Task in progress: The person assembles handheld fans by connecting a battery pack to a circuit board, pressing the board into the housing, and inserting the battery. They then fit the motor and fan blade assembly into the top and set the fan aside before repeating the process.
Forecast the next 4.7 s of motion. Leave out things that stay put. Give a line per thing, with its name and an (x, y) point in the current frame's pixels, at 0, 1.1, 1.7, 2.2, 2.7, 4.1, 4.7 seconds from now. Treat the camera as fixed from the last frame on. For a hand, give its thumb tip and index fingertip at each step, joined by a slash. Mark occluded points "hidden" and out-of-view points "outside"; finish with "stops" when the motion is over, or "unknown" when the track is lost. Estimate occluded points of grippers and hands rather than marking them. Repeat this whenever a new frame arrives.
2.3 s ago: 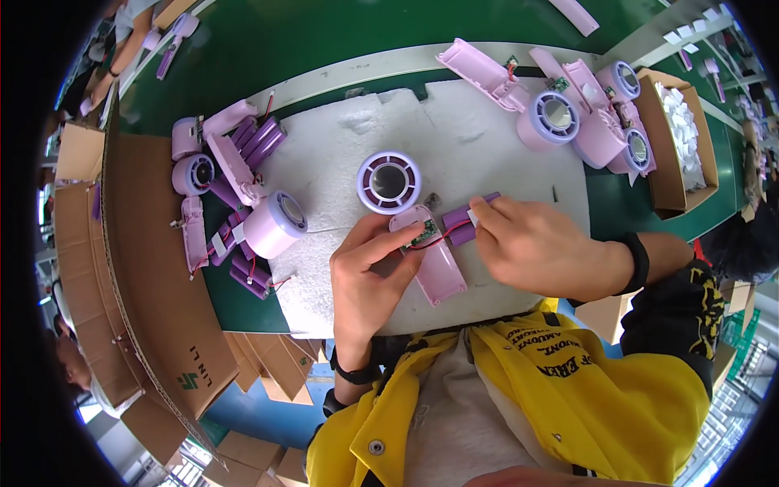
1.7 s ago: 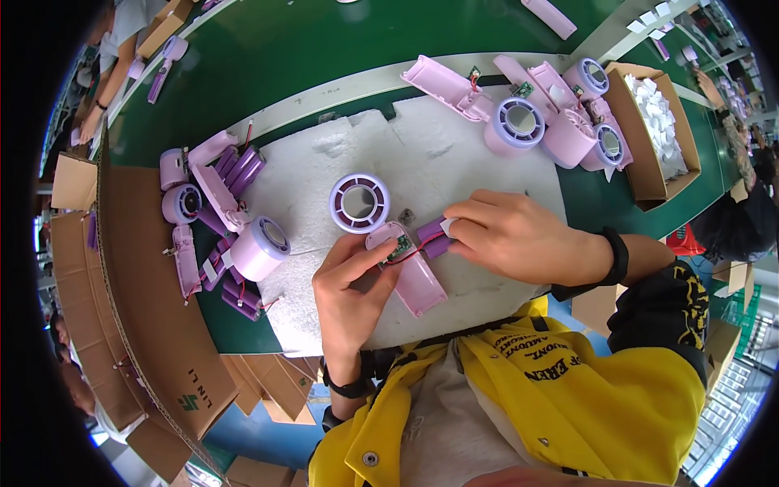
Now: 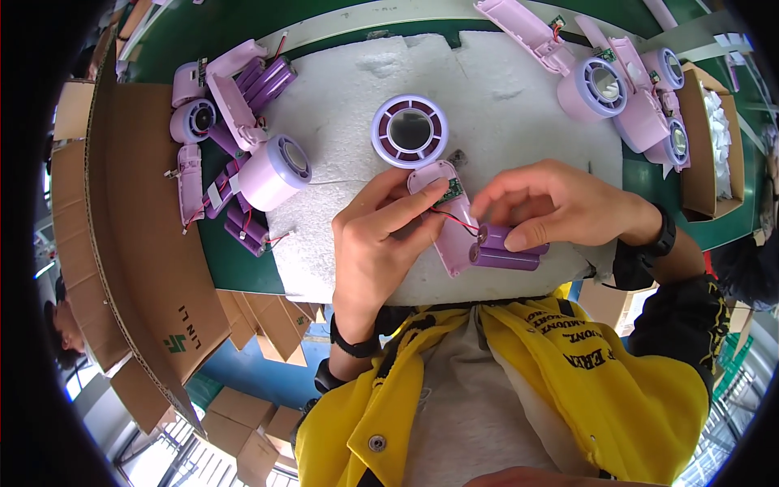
pink handheld fan housing with lavender head: (426, 173) (442, 170) (446, 170) (453, 170) (450, 165) outside outside
purple two-cell battery pack: (504, 247) (486, 252) (477, 250) (481, 241) (476, 232) outside outside
pink handheld fan housing with lavender head: (259, 152) (259, 152) (259, 152) (259, 152) (259, 152) (259, 152) (299, 155)
purple two-cell battery pack: (270, 83) (270, 83) (270, 83) (270, 83) (270, 83) (270, 83) (301, 97)
left hand: (435, 218)/(439, 182) (441, 216)/(450, 179) (433, 218)/(447, 179) (441, 218)/(454, 180) (453, 233)/(448, 172) (397, 184)/(345, 153) (383, 165)/(327, 154)
right hand: (513, 253)/(479, 220) (502, 286)/(465, 219) (493, 280)/(475, 234) (496, 270)/(488, 244) (475, 264)/(459, 209) (393, 70)/(353, 32) (345, 94)/(314, 65)

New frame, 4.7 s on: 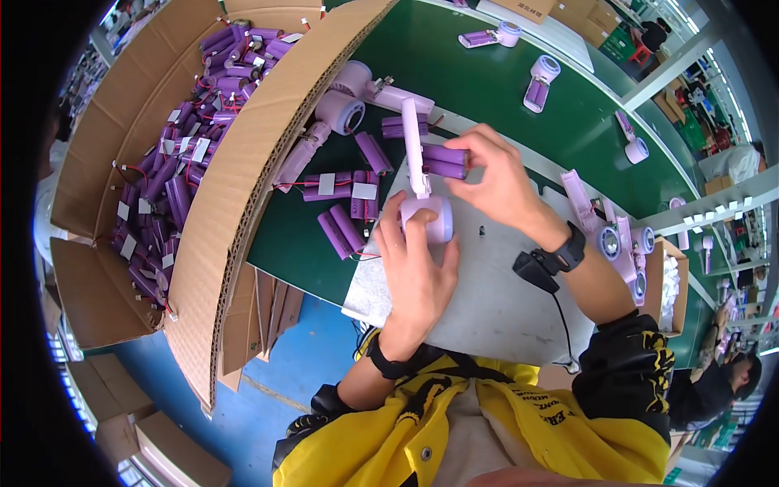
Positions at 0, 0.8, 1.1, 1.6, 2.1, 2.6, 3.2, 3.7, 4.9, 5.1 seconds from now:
pink handheld fan housing with lavender head: (422, 198) (509, 272) (525, 241) (525, 245) (527, 247) (525, 250) (528, 249) (536, 247) (526, 253) (526, 253)
purple two-cell battery pack: (444, 161) (535, 277) (551, 257) (541, 285) (536, 295) (532, 298) (539, 297) (559, 272) (547, 280) (547, 280)
left hand: (449, 241)/(429, 211) (483, 269)/(469, 224) (484, 286)/(487, 243) (474, 291)/(483, 269) (491, 291)/(503, 269) (474, 296)/(499, 284) (483, 294)/(504, 276) (487, 297)/(497, 280) (483, 297)/(496, 267) (483, 296)/(492, 263)
right hand: (452, 177)/(448, 144) (504, 295)/(519, 278) (504, 279)/(523, 263) (509, 280)/(529, 275) (506, 286)/(526, 285) (506, 294)/(523, 289) (509, 297)/(520, 284) (516, 293)/(527, 278) (505, 296)/(511, 286) (505, 297)/(511, 288)

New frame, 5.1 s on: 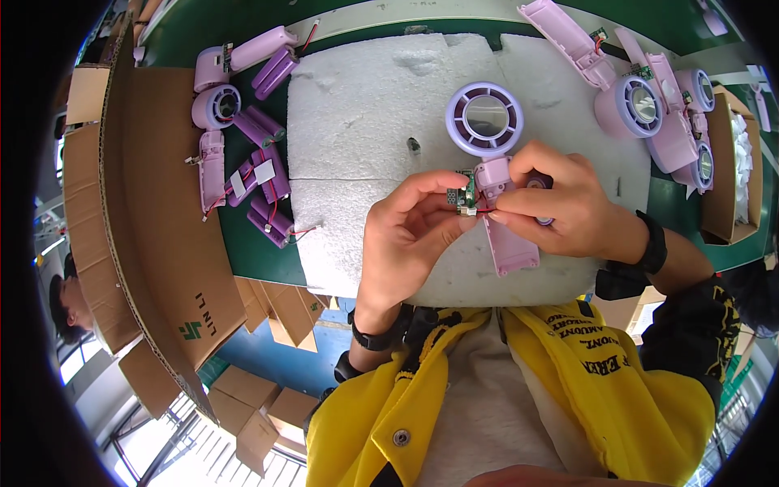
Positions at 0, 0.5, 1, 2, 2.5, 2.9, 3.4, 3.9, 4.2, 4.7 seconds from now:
left hand: (468, 224)/(466, 180) (468, 223)/(463, 181) (469, 224)/(460, 181) (469, 223)/(469, 188) (470, 218)/(485, 186) (469, 213)/(476, 183) (469, 214)/(475, 185) (469, 212)/(476, 188) (468, 211)/(475, 186) (481, 202)/(477, 160)

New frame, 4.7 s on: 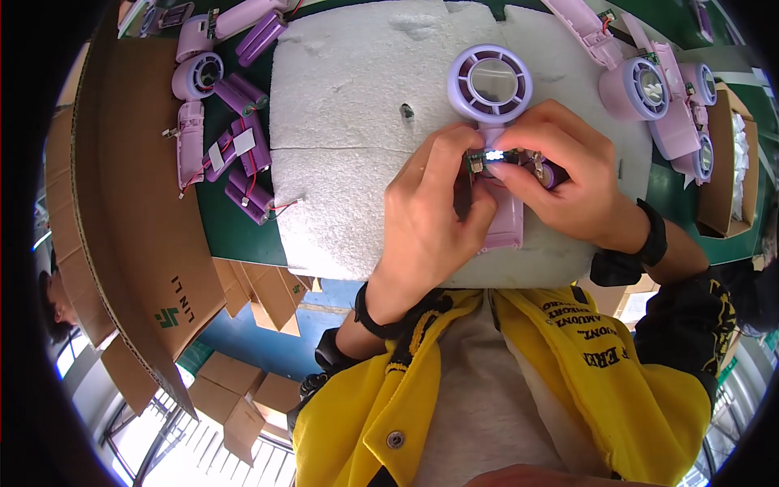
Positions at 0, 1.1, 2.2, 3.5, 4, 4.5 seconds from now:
purple two-cell battery pack: (549, 172) (545, 177) (551, 179) (542, 203) (541, 202) (545, 195)
left hand: (476, 180)/(474, 135) (470, 181)/(477, 134) (468, 185)/(483, 139) (464, 190)/(494, 138) stops
right hand: (500, 169)/(501, 142) (501, 165)/(502, 148) stops

